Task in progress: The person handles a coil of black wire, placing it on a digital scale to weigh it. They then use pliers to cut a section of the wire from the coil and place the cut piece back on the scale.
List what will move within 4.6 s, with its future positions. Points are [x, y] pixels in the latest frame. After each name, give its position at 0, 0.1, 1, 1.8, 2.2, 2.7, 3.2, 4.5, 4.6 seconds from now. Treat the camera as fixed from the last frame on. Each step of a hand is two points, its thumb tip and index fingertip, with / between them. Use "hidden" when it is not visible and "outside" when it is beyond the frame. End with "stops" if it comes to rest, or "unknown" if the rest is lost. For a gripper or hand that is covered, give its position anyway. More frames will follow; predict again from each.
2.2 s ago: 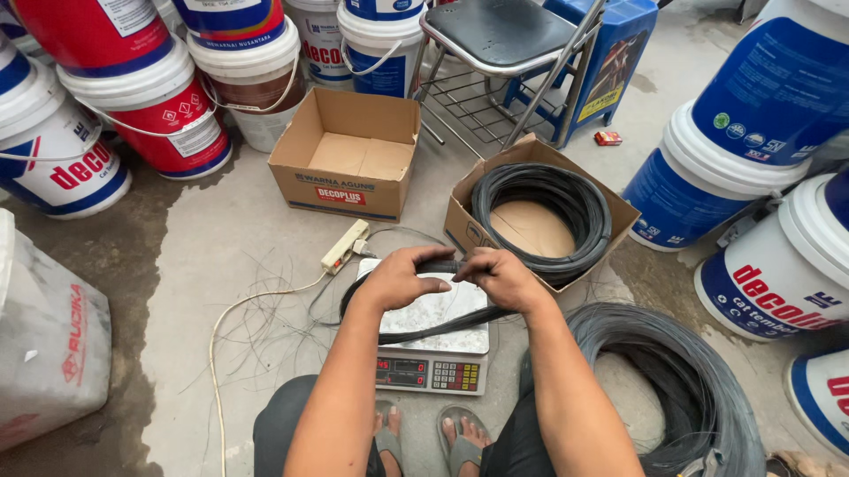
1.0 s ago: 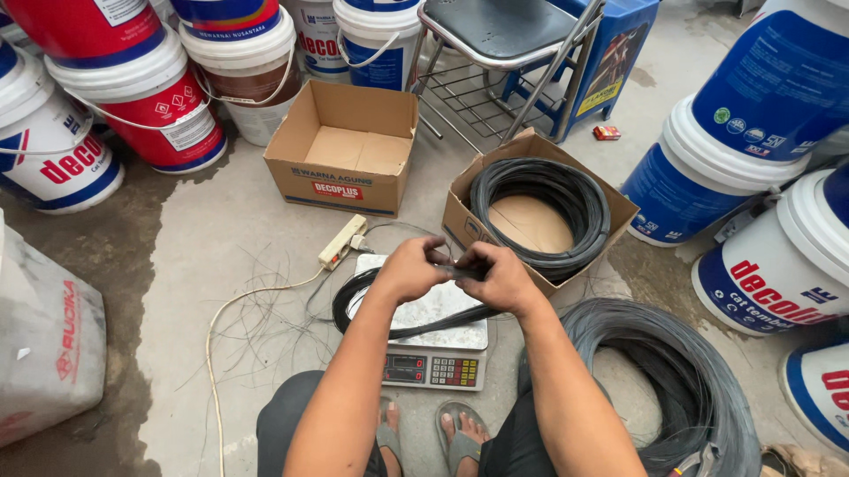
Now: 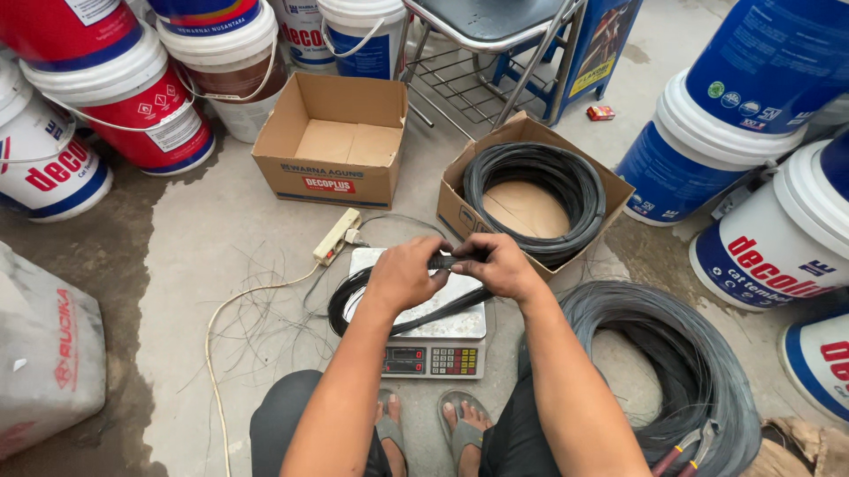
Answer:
small coil of black wire: [414, 295] [414, 295] [413, 293] [414, 291] [407, 297] [388, 288] [381, 304] [239, 428] [247, 435]
left hand: [447, 274]/[447, 251] [438, 271]/[440, 253] [445, 263]/[441, 256] [433, 255]/[439, 248] [431, 280]/[437, 242] [377, 258]/[369, 246] [380, 287]/[362, 286] [200, 358]/[213, 371] [205, 363]/[220, 378]
right hand: [452, 269]/[453, 256] [452, 269]/[452, 256] [466, 264]/[469, 250] [459, 268]/[464, 254] [455, 276]/[455, 254] [465, 255]/[480, 221] [427, 240]/[451, 255] [253, 366]/[257, 354] [247, 381]/[253, 355]

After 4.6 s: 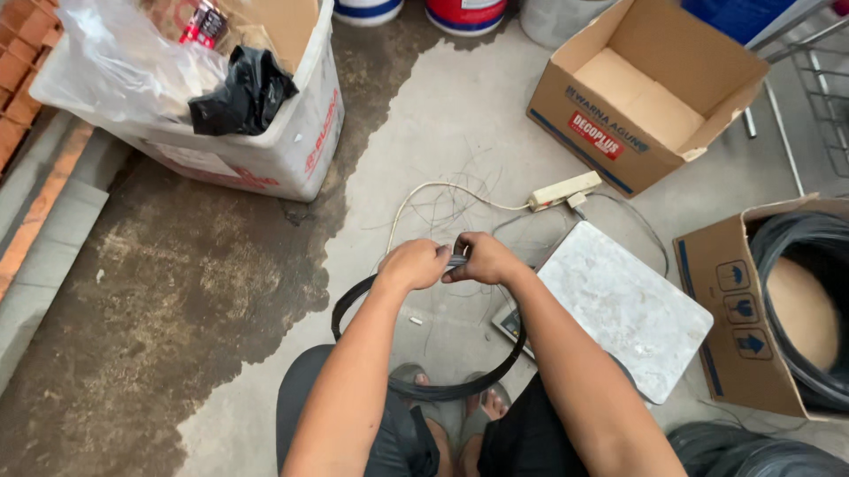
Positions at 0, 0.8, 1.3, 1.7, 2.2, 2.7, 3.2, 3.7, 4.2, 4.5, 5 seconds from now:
small coil of black wire: [428, 327] [405, 306] [424, 319] [513, 308] [770, 391] [800, 379] [754, 345] [766, 352] [779, 366] [777, 370] [759, 359]
left hand: [447, 252]/[440, 268] [417, 241]/[414, 260] [458, 283]/[450, 303] [570, 262]/[550, 287] outside/[791, 354] outside/[837, 382] [794, 286]/[765, 319] outside/[793, 343] outside/[805, 347] outside/[801, 357] [808, 358]/[834, 317]
right hand: [446, 279]/[456, 258] [468, 275]/[461, 273] [467, 212]/[470, 214] [692, 208]/[678, 175] [828, 377]/[839, 357] [795, 374]/[789, 361] [848, 422]/[846, 402] [731, 377]/[732, 357] [759, 366]/[739, 352] [766, 350]/[752, 336] [783, 353]/[764, 345]

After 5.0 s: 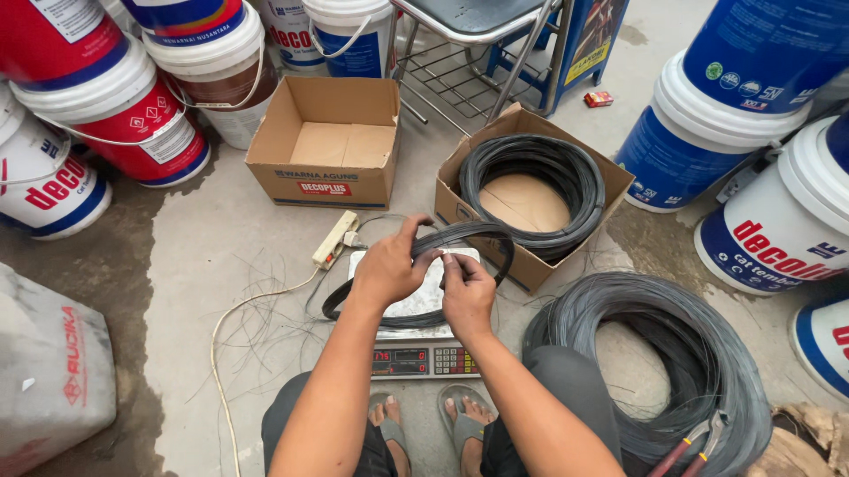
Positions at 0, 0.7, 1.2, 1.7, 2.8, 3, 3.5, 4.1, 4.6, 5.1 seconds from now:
small coil of black wire: [418, 276] [424, 284] [418, 283] [412, 293] [408, 296] [410, 296] [404, 293] [410, 299] [404, 299] [411, 298]
left hand: [434, 255]/[429, 223] [433, 259]/[434, 252] [433, 249]/[425, 262] [429, 259]/[421, 269] [414, 252]/[414, 268] [420, 268]/[411, 267] [431, 264]/[415, 259] [426, 266]/[425, 276] [424, 272]/[428, 273] [427, 277]/[428, 254]
right hand: [449, 256]/[442, 259] [431, 271]/[422, 272] [413, 228]/[409, 215] [441, 219]/[436, 214] [437, 276]/[442, 273] [429, 286]/[428, 283] [437, 280]/[430, 245] [442, 247]/[436, 234] [436, 272]/[428, 268] [434, 281]/[434, 265]

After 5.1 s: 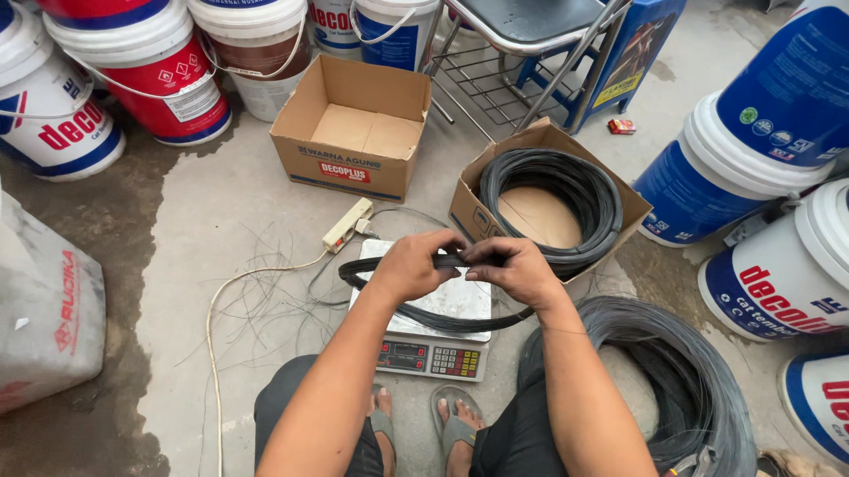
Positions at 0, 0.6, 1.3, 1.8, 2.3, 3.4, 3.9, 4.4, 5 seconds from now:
right hand: [463, 278]/[465, 262] [463, 285]/[467, 259] [461, 273]/[459, 244] [454, 283]/[451, 267] [465, 279]/[460, 260] [459, 269]/[459, 254] [460, 280]/[454, 247] [461, 277]/[456, 268] [465, 267]/[467, 259]

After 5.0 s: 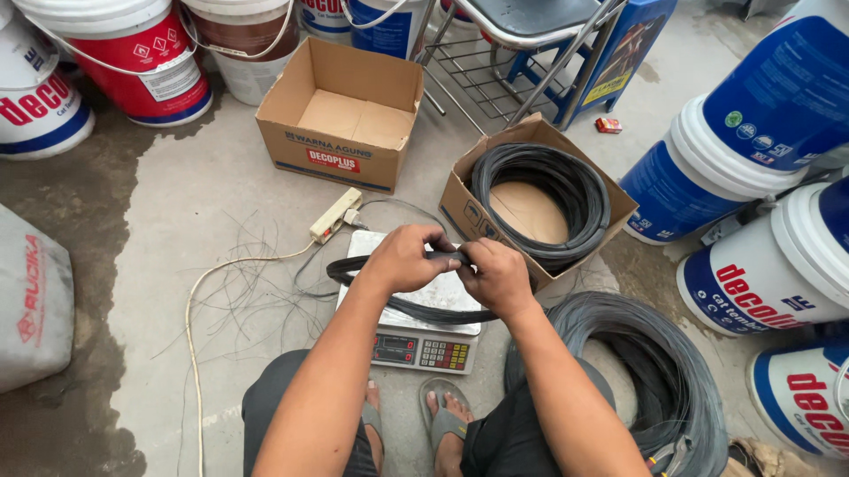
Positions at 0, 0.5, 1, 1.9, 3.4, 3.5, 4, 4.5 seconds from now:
small coil of black wire: [424, 286] [436, 290] [434, 290] [427, 290] [435, 280] [444, 275] [449, 235] [517, 185]
left hand: [454, 262]/[454, 253] [454, 277]/[454, 263] [449, 271]/[450, 258] [454, 266]/[453, 257] [446, 262]/[445, 238] [418, 270]/[413, 252] [379, 200]/[374, 202] [420, 201]/[406, 189]
right hand: [461, 260]/[464, 253] [462, 265]/[460, 243] [457, 278]/[453, 267] [452, 271]/[453, 243] [462, 269]/[468, 232] [482, 268]/[499, 217] [517, 243]/[527, 240] [605, 236]/[606, 247]

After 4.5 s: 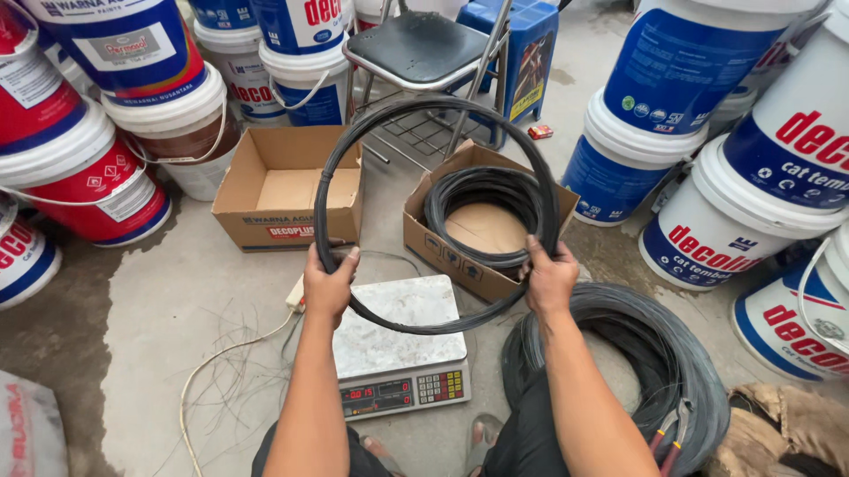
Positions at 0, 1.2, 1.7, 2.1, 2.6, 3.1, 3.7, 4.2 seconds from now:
small coil of black wire: [435, 215] [507, 200] [500, 210] [491, 222] [494, 220] [489, 215] stops
left hand: [357, 251]/[343, 244] [441, 208]/[419, 192] [449, 207]/[430, 197] [463, 219]/[436, 206] [465, 221]/[442, 208] [493, 236]/[473, 213] [588, 300]/[567, 268] [677, 382]/[664, 348]
right hand: [529, 236]/[533, 245] [589, 229]/[596, 225] [550, 221]/[570, 219] [541, 236]/[562, 235] [538, 234]/[556, 227] [547, 259]/[569, 246] [617, 323]/[633, 309] [716, 388]/[732, 383]

